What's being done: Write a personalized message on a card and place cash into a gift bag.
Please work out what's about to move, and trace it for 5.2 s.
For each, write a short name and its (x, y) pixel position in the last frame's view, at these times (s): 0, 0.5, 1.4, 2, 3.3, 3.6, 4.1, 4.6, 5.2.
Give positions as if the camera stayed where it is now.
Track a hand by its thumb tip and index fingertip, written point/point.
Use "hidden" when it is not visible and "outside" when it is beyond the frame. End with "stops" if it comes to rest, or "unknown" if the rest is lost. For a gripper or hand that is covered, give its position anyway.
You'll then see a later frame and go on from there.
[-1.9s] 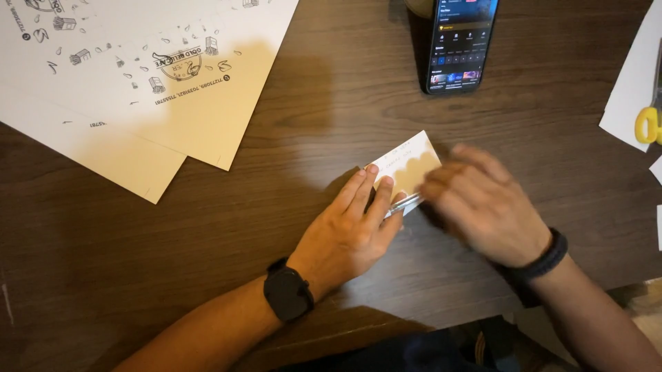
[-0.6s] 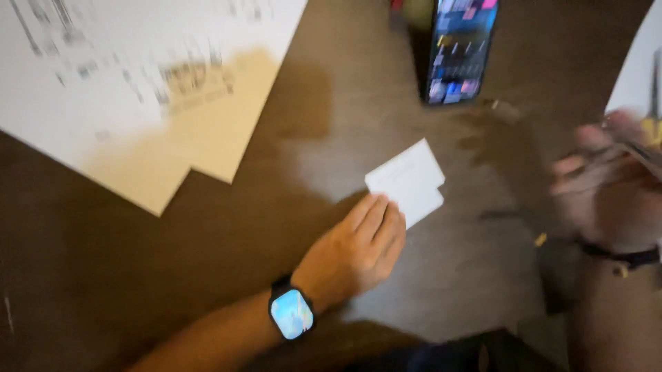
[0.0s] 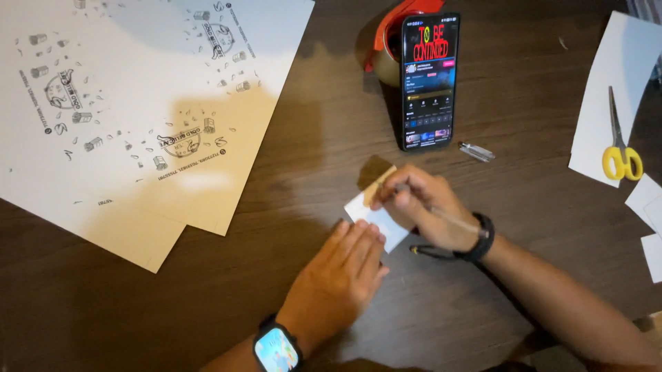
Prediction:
clear ballpoint pen: (440, 213) (495, 124) (509, 123) (543, 183) (479, 191) (474, 182) (453, 185) (455, 188) (456, 190)
left hand: (388, 268)/(384, 237) (389, 269)/(387, 242) (385, 265)/(386, 241) (385, 265)/(387, 241) (381, 265)/(385, 242) (384, 265)/(382, 236) (386, 252)/(379, 242) stops
right hand: (400, 197)/(386, 194) (459, 103)/(483, 89) (485, 91)/(509, 72) (551, 147)/(503, 115) (432, 179)/(418, 191) (426, 176)/(417, 189) (423, 178)/(409, 191) (421, 180)/(408, 195) (420, 182)/(409, 197)

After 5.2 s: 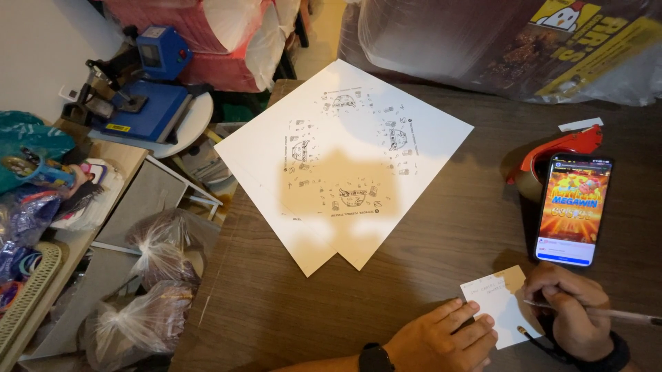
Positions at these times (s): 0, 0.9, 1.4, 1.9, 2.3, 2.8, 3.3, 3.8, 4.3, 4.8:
clear ballpoint pen: (594, 311) (595, 313) (605, 320) (600, 323) (548, 319) (582, 304) (541, 307) (542, 294) (544, 291) (519, 286)
small white message cards: (501, 304) (501, 306) (499, 303) (497, 303) (482, 312) (495, 301) (484, 306) (486, 304) (485, 301) (477, 298)
left hand: (491, 350)/(487, 336) (487, 355)/(488, 335) (482, 358)/(490, 333) (484, 359)/(491, 333) (488, 364)/(495, 332) (486, 348)/(492, 326) (486, 354)/(491, 328) (485, 351)/(487, 325) (484, 349)/(486, 320) (469, 349)/(468, 329)
right hand: (547, 288)/(531, 300) (546, 288)/(528, 300) (553, 286)/(536, 299) (553, 283)/(535, 289) (490, 304)/(501, 305) (513, 299)/(531, 302) (483, 295)/(501, 300) (481, 280)/(520, 303) (478, 279)/(514, 300) (470, 275)/(502, 296)

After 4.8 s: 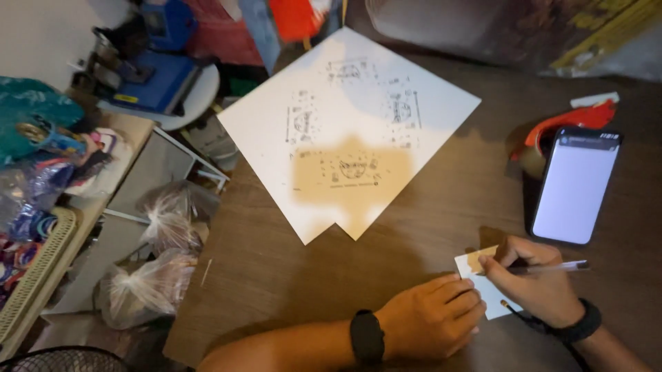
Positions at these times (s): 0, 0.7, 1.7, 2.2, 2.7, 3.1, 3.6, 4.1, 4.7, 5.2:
clear ballpoint pen: (534, 269) (529, 261) (531, 260) (555, 256) (544, 293) (537, 316) (554, 314) (557, 299) (612, 341) (530, 297)
small white message cards: (488, 279) (485, 244) stops
bundle of blue banknotes: hidden (346, 188) (348, 225) (374, 178) (484, 253) (497, 261) (481, 291) (462, 274) (525, 269) (454, 256)
left hand: (478, 327)/(479, 308) (470, 307)/(473, 302) (335, 218)/(339, 199) (371, 189)/(364, 178) (471, 258)/(464, 239) (474, 263)/(470, 253) (441, 252)/(462, 252) (452, 262)/(455, 243) (513, 265)/(517, 234) (438, 252)/(432, 232)
right hand: (483, 257)/(515, 277) (479, 252)/(503, 270) (479, 249)/(505, 268) (492, 237)/(510, 251) (499, 243)/(483, 229) (503, 269)/(486, 258) (489, 284)/(473, 265) (497, 258)/(484, 235) (548, 274)/(566, 243) (467, 263)/(461, 248)

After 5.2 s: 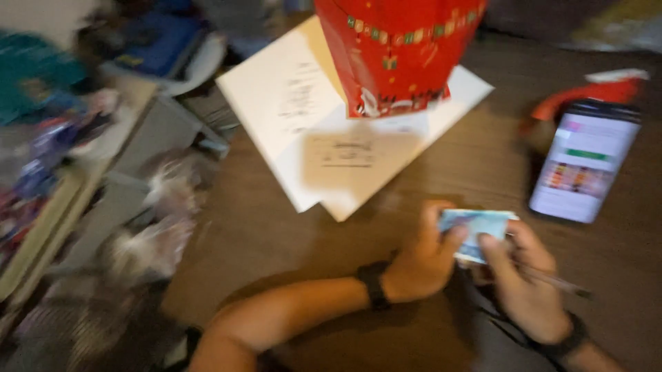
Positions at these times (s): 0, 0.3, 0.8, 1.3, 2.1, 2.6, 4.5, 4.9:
clear ballpoint pen: (548, 278) (547, 286) hidden hidden hidden outside hidden hidden
small white message cards: (498, 229) (498, 229) (449, 249) (459, 256) (460, 263) (462, 264) (506, 275) (509, 264)
bundle of blue banknotes: (476, 232) (466, 244) outside outside outside hidden hidden hidden
left hand: (459, 229)/(453, 209) (458, 228)/(455, 227) (448, 273)/(453, 243) (484, 293)/(494, 280) (485, 300)/(491, 283) (489, 300)/(496, 284) (502, 315)/(500, 299) (490, 296)/(500, 292)
right hand: (486, 242)/(480, 228) (495, 250)/(488, 249) outside outside outside outside unknown

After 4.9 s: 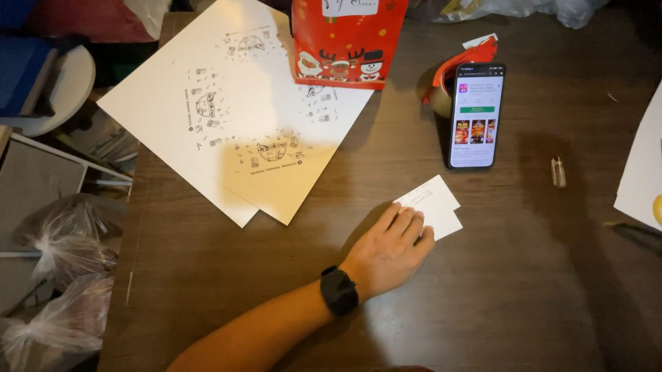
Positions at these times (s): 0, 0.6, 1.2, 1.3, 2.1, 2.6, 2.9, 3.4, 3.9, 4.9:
clear ballpoint pen: hidden (560, 146) (529, 150) (529, 151) (526, 152) (538, 150) (535, 149) (538, 151) (541, 153) (462, 199)
small white message cards: (430, 207) (438, 211) (435, 213) (435, 214) (435, 215) (435, 214) (434, 212) (431, 212) (430, 211) (413, 209)
left hand: (417, 236)/(423, 230) (434, 243)/(430, 237) (427, 250)/(434, 236) (428, 251)/(434, 236) (426, 252)/(433, 238) (426, 253)/(433, 238) (425, 251)/(432, 237) (422, 247)/(428, 237) (416, 245)/(427, 238) (421, 252)/(423, 227)

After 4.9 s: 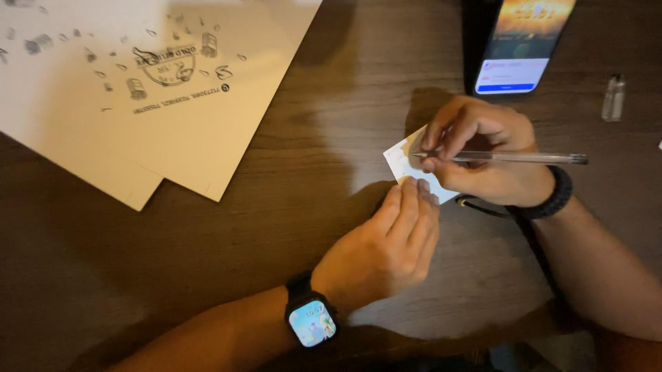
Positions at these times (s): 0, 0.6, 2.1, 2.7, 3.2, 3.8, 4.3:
clear ballpoint pen: (500, 157) (482, 158) (478, 160) (481, 159) (487, 156) (491, 153) (491, 152)
small white message cards: (419, 167) (406, 147) stops
left hand: (429, 232)/(432, 193) (413, 220)/(418, 187) (413, 214)/(417, 185) (412, 207)/(416, 179) (411, 207)/(417, 178) (416, 204)/(419, 178) (418, 200)/(420, 178)
right hand: (421, 165)/(448, 163) (406, 157)/(441, 166) (409, 152)/(443, 167) (411, 148)/(447, 168) (416, 144)/(454, 160) stops

